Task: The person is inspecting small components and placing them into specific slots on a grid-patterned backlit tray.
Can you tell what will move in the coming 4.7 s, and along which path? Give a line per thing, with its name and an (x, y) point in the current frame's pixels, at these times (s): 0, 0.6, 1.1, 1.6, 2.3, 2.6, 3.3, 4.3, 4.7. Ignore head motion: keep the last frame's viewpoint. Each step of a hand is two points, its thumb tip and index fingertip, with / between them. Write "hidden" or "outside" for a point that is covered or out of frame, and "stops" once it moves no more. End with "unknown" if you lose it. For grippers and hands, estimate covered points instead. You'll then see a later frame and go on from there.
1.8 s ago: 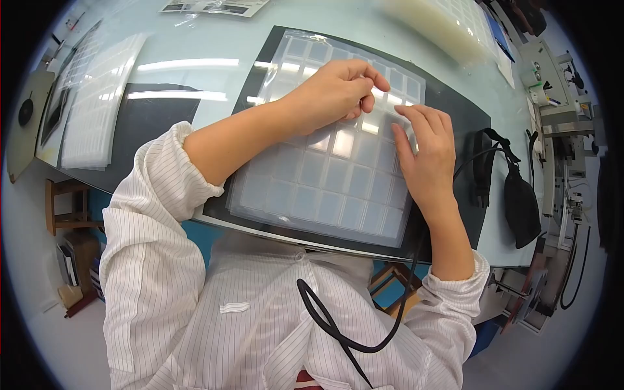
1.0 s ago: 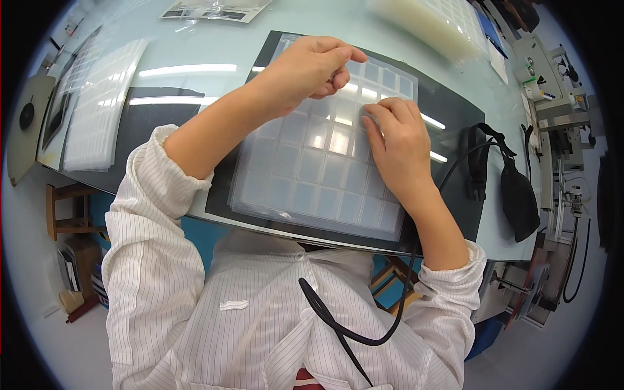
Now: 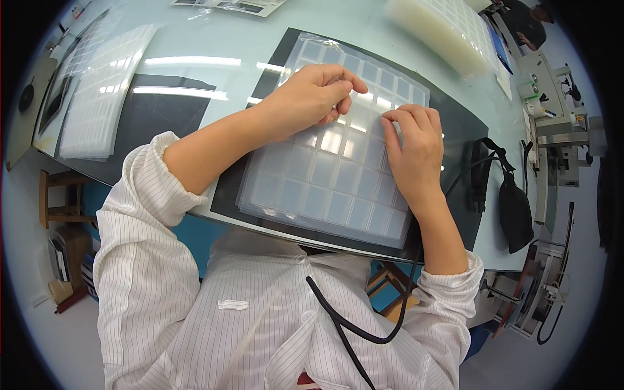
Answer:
bunch of clear film scraps: hidden (317, 86) hidden hidden hidden (297, 48) (294, 48) (310, 44) (299, 40)
left hand: (351, 88)/(362, 96) (330, 61)/(347, 69) (331, 67)/(348, 72) (333, 67)/(347, 72) (358, 82)/(370, 95) (332, 46)/(333, 57) (332, 46)/(320, 62) (307, 33)/(316, 44) (316, 41)/(304, 62)
right hand: (389, 122)/(391, 116) (367, 116)/(366, 108) (368, 115)/(367, 108) (369, 116)/(369, 109) (368, 98)/(371, 95) (352, 100)/(352, 93) (350, 110)/(352, 101) (333, 95)/(333, 87) (330, 100)/(331, 93)

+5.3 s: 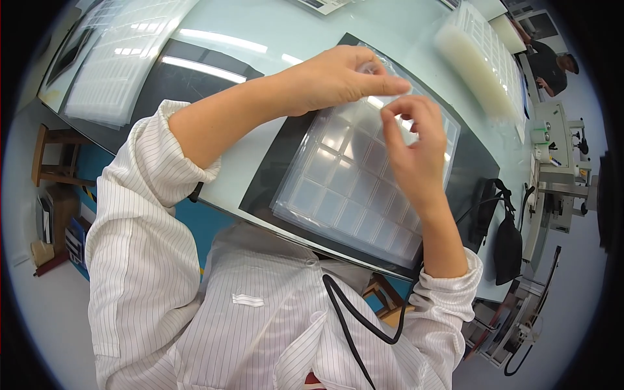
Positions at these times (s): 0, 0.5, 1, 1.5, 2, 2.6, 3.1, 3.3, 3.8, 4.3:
left hand: (406, 88)/(381, 91) (366, 44)/(372, 59) (362, 51)/(367, 63) (405, 82)/(388, 105) (379, 72)/(378, 88) (400, 79)/(387, 97) (395, 87)/(389, 108) (390, 91)/(389, 108) (390, 94)/(390, 108) (408, 124)/(389, 141)
right hand: (386, 114)/(389, 107) (361, 109)/(364, 100) (357, 109)/(360, 103) (395, 98)/(398, 89) (352, 138)/(352, 128) (370, 130)/(375, 121) (367, 152)/(370, 141) (369, 149)/(374, 139) (368, 149)/(371, 139) (400, 151)/(405, 142)

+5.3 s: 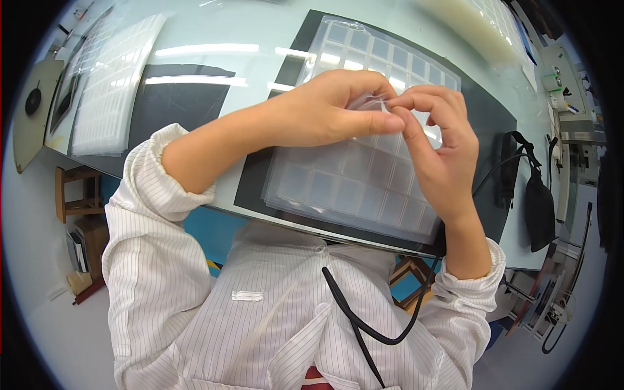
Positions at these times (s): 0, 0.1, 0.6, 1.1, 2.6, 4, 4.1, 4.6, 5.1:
bunch of clear film scraps: (371, 102) (361, 90) (354, 82) (354, 84) (373, 99) (409, 109) (410, 108) (416, 109) (422, 109)
left hand: (398, 124)/(397, 115) (388, 103)/(385, 109) (373, 89)/(383, 99) (376, 90)/(384, 99) (399, 115)/(399, 114) (420, 120)/(427, 122) (424, 119)/(429, 122) (430, 115)/(430, 117) (435, 121)/(432, 119)
right hand: (397, 116)/(401, 109) (407, 116)/(409, 107) (395, 135)/(398, 126) (391, 139)/(394, 130) (420, 134)/(420, 126) (425, 159)/(432, 150) (423, 161)/(429, 151) (430, 157)/(433, 143) (432, 150)/(437, 142)

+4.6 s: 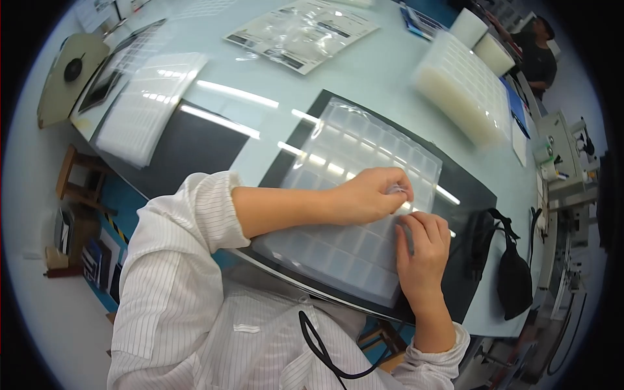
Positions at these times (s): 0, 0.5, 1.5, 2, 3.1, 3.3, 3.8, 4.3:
bunch of clear film scraps: (395, 189) (400, 189) (384, 181) (389, 184) (389, 199) (389, 200) (389, 202) (386, 209)
left hand: (406, 195)/(407, 196) (409, 200)/(408, 198) (402, 191)/(404, 197) (408, 199)/(402, 198) (403, 212)/(404, 217) unknown
right hand: (402, 231)/(406, 219) (405, 226)/(410, 218) (412, 234)/(417, 230) (413, 232)/(417, 228) (405, 261)/(409, 253) (405, 259)/(410, 252) (409, 257)/(411, 251) (400, 277)/(402, 271)

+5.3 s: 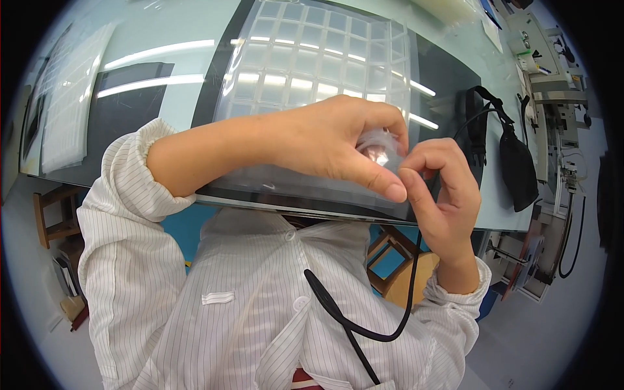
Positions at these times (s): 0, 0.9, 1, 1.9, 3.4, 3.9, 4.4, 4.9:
bunch of clear film scraps: (377, 149) (331, 78) (331, 78) (332, 76) (337, 89) (340, 99) (308, 60) (316, 59)
left hand: (397, 192)/(391, 155) (344, 80)/(357, 78) (342, 81)/(357, 77) (359, 95)/(347, 93) (358, 98)/(361, 106) (369, 123)/(359, 119) (329, 58)/(331, 65) (337, 69)/(335, 73)
right hand: (404, 173)/(410, 167) (383, 146)/(384, 135) (383, 148)/(382, 136) (381, 145)/(382, 132) (376, 174)/(376, 166) (378, 133)/(378, 120) (364, 140)/(360, 127) (360, 141)/(359, 128)

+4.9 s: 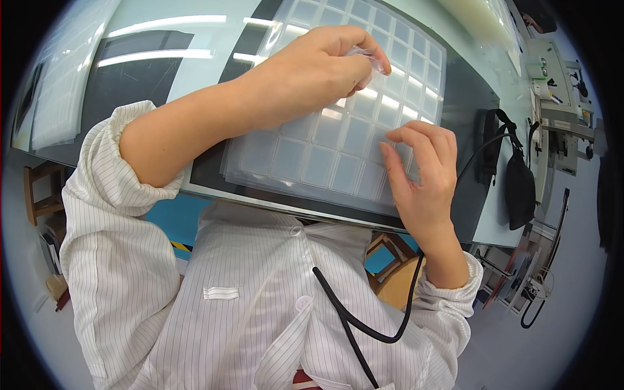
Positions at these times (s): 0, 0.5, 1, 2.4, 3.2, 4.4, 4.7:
bunch of clear film scraps: (365, 58) (371, 95) (330, 35) (340, 75) (340, 64) (306, 35) (293, 40)
left hand: (390, 74)/(379, 75) (399, 138)/(378, 118) (354, 52)/(356, 48) (361, 106)/(369, 99) (360, 94)/(357, 89) (327, 57)/(333, 58) (298, 61)/(319, 60)
right hand: (388, 148)/(392, 136) (403, 133)/(406, 122) (373, 137)/(374, 124) (379, 178)/(381, 167) (367, 171)/(365, 158) (353, 129)/(353, 112) (352, 130)/(350, 114)

